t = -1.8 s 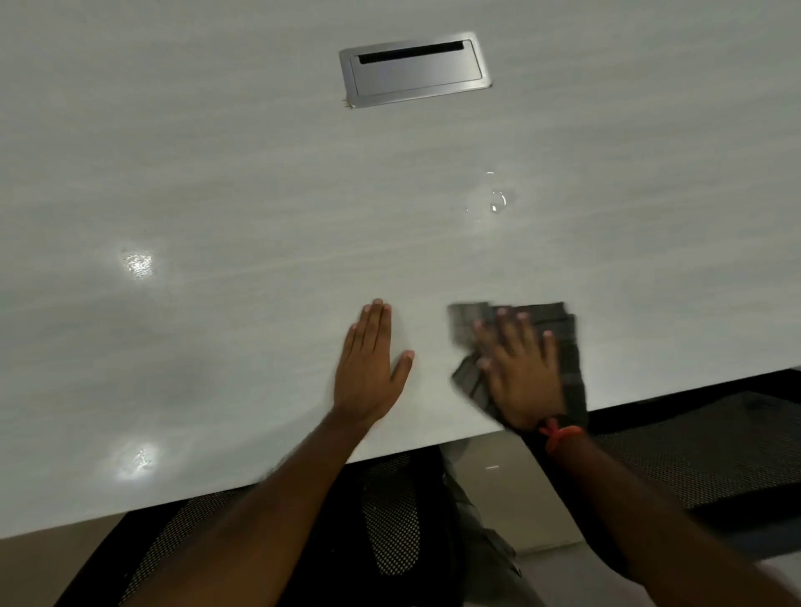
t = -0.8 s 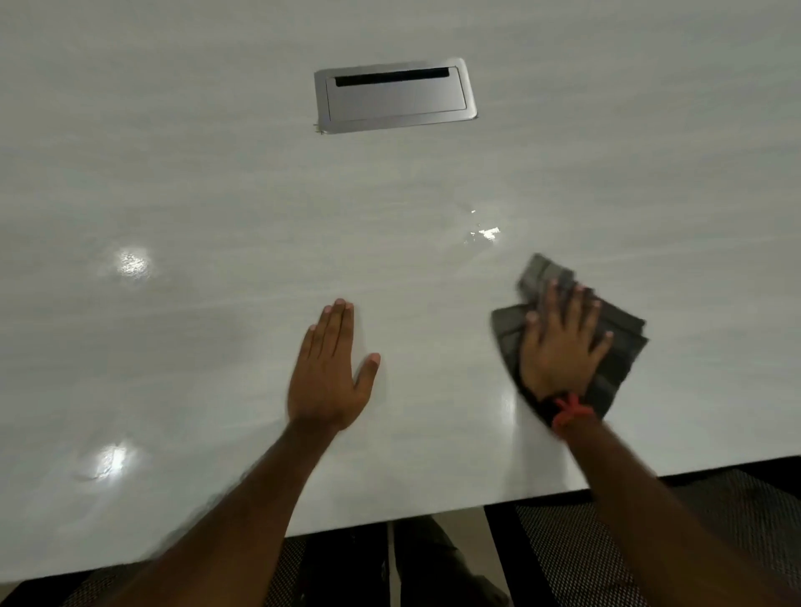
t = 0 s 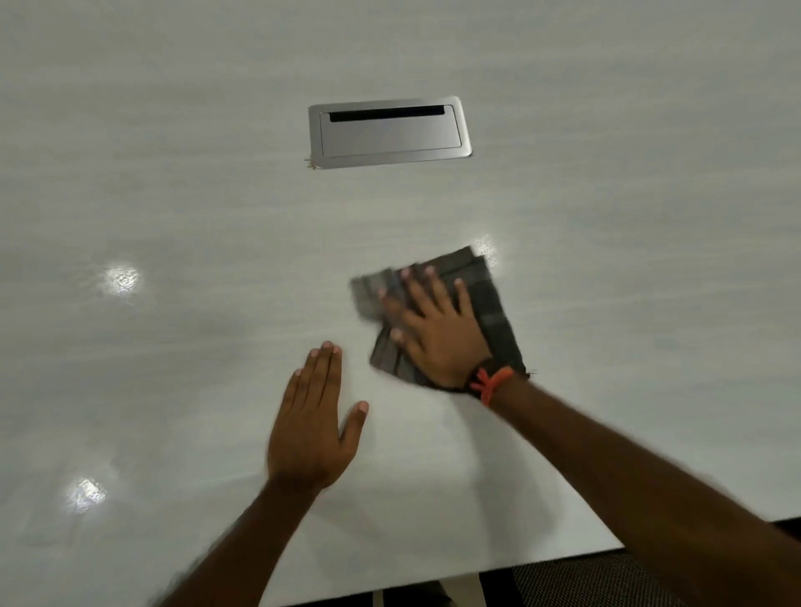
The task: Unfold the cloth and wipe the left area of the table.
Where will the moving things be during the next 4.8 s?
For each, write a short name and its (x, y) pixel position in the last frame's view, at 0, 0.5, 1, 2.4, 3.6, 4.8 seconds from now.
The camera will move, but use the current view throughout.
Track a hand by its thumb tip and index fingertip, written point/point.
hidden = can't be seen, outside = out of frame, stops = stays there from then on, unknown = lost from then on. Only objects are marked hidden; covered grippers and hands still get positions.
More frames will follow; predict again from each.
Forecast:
dark gray plaid cloth: (441, 320) (441, 262) (443, 235) (493, 332) (635, 453) (650, 280)
left hand: (360, 404)/(334, 353) (365, 354)/(336, 314) (365, 351)/(337, 312) (364, 351)/(337, 310) (393, 431)/(368, 383) (542, 317)/(515, 279)
right hand: (397, 333)/(389, 292) (402, 272)/(388, 239) (407, 243)/(392, 216) (453, 330)/(450, 288) (595, 427)/(612, 386) (613, 264)/(624, 232)

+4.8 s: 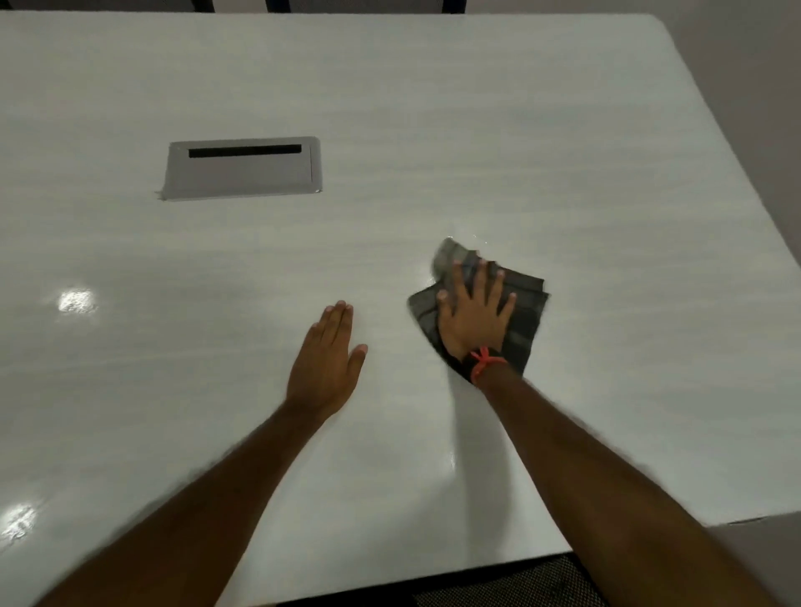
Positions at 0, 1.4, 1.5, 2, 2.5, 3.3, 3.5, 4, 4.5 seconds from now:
dark gray plaid cloth: (479, 310) (509, 224) (519, 214) (516, 224) (517, 215) (472, 249) (451, 309) (447, 300) (507, 235)
left hand: (360, 346)/(344, 308) (355, 318)/(342, 283) stops
right hand: (443, 295)/(458, 265) (482, 211)/(489, 190) (490, 195)/(504, 176) (485, 208)/(496, 187) (488, 200)/(499, 181) (440, 236)/(452, 212) (419, 300)/(418, 272) (418, 292)/(421, 265) (485, 223)/(485, 202)

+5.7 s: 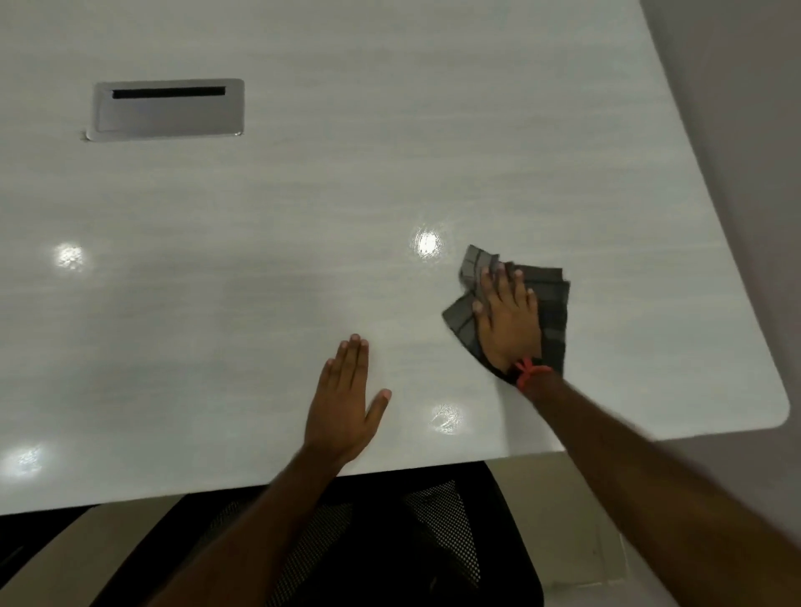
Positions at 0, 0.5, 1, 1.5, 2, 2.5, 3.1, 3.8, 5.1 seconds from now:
dark gray plaid cloth: (508, 313) (512, 286) (538, 226) (583, 172) (557, 159) (511, 213) (571, 332) (642, 357) (643, 385)
left hand: (383, 390)/(359, 345) (400, 355)/(374, 318) (443, 291)/(416, 261) (446, 270)/(426, 238) (446, 270)/(426, 238) (446, 270)/(428, 239) (447, 269)/(428, 237) (448, 336)/(436, 303) (560, 342)/(536, 306)
right hand: (477, 304)/(483, 274) (482, 279)/(480, 250) (511, 224)/(501, 199) (559, 159)/(565, 137) (537, 152)/(540, 132) (484, 216)/(473, 188) (539, 342)/(525, 308) (612, 341)/(618, 313) (615, 378)/(624, 345)

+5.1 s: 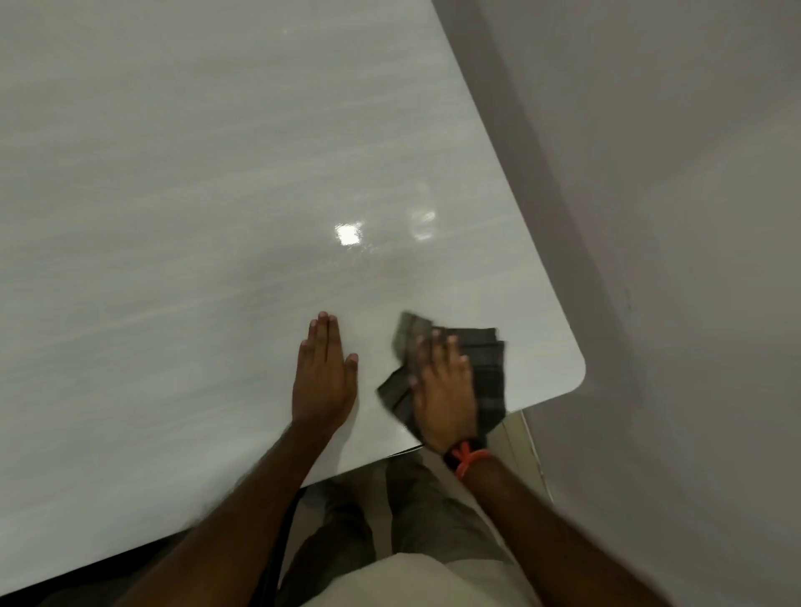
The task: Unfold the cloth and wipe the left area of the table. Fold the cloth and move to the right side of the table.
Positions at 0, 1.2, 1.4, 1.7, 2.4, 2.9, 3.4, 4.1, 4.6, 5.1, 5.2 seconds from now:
dark gray plaid cloth: (444, 378) (436, 378) (480, 304) (452, 369) (480, 208) (370, 161) (369, 202) (408, 190) (465, 345) (428, 381) (429, 380)
left hand: (350, 355)/(329, 320) (343, 350)/(321, 315) (343, 349)/(320, 315) (351, 315)/(326, 282) (341, 249)/(321, 223) (342, 248)/(323, 222) (341, 251)/(323, 228) (338, 252)/(321, 227) (350, 330)/(337, 300) (352, 376)/(353, 372) (368, 378)/(360, 372)
right hand: (415, 378)/(427, 340) (400, 374)/(411, 338) (452, 293)/(462, 264) (415, 365)/(425, 329) (451, 199)/(458, 177) (338, 163)/(330, 137) (333, 207)/(326, 176) (377, 189)/(374, 161) (430, 336)/(440, 305) (491, 361)/(500, 344) (489, 371)/(501, 355)

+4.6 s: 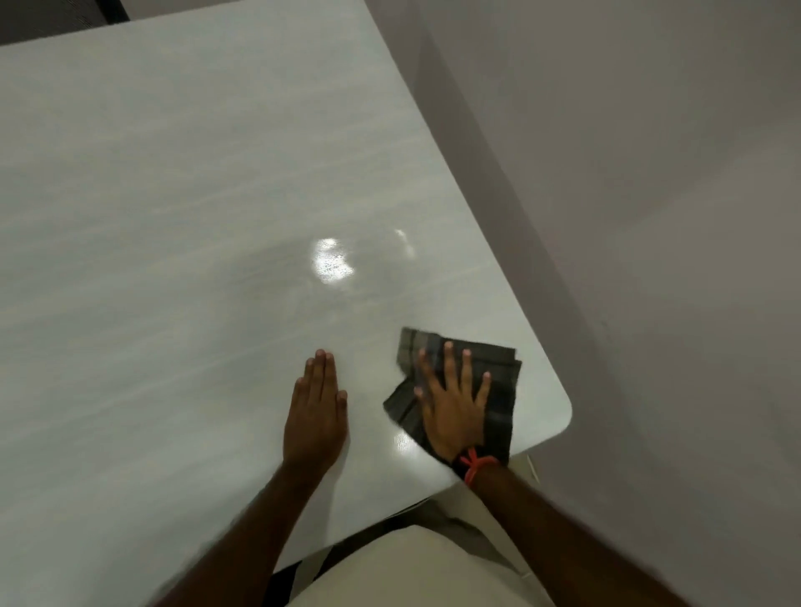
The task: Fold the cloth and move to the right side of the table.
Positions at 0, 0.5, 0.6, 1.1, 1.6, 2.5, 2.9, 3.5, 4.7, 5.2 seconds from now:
dark gray plaid cloth: (453, 394) (419, 436) (420, 435) (417, 438) (417, 435) (396, 443) (390, 444) (384, 447) (413, 429) (317, 479)
left hand: (339, 391)/(324, 359) (343, 440)/(344, 432) (360, 440)/(351, 432) (387, 449)/(374, 465) (355, 448)/(354, 448) (348, 449)/(315, 454) (330, 465)/(299, 447) (332, 445)/(325, 414) (341, 412)/(351, 390) (208, 421)/(215, 393)
right hand: (418, 388)/(425, 355) (479, 412)/(486, 392) (479, 421)/(489, 402) (452, 429)/(467, 426) (453, 400)/(457, 409) (436, 450)/(425, 457) (429, 469)/(437, 475) (420, 449)/(431, 407) (430, 365)/(422, 398) (265, 483)/(258, 474)

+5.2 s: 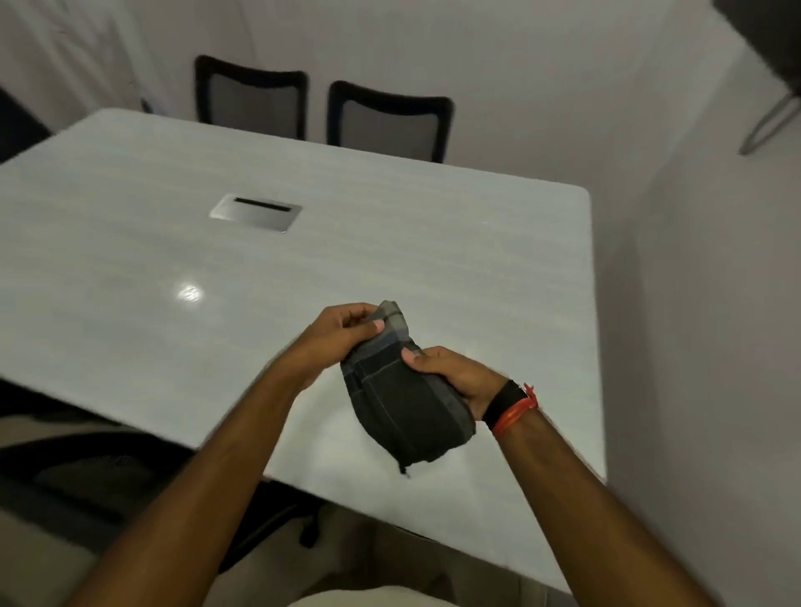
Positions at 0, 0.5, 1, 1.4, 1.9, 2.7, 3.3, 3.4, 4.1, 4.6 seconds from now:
dark gray plaid cloth: (403, 393) (76, 446) outside outside outside outside outside outside outside outside
left hand: (382, 323)/(390, 317) outside/(11, 384) outside outside outside outside outside outside outside outside
right hand: (396, 351)/(377, 370) (8, 417)/(14, 435) outside outside outside outside outside outside outside outside

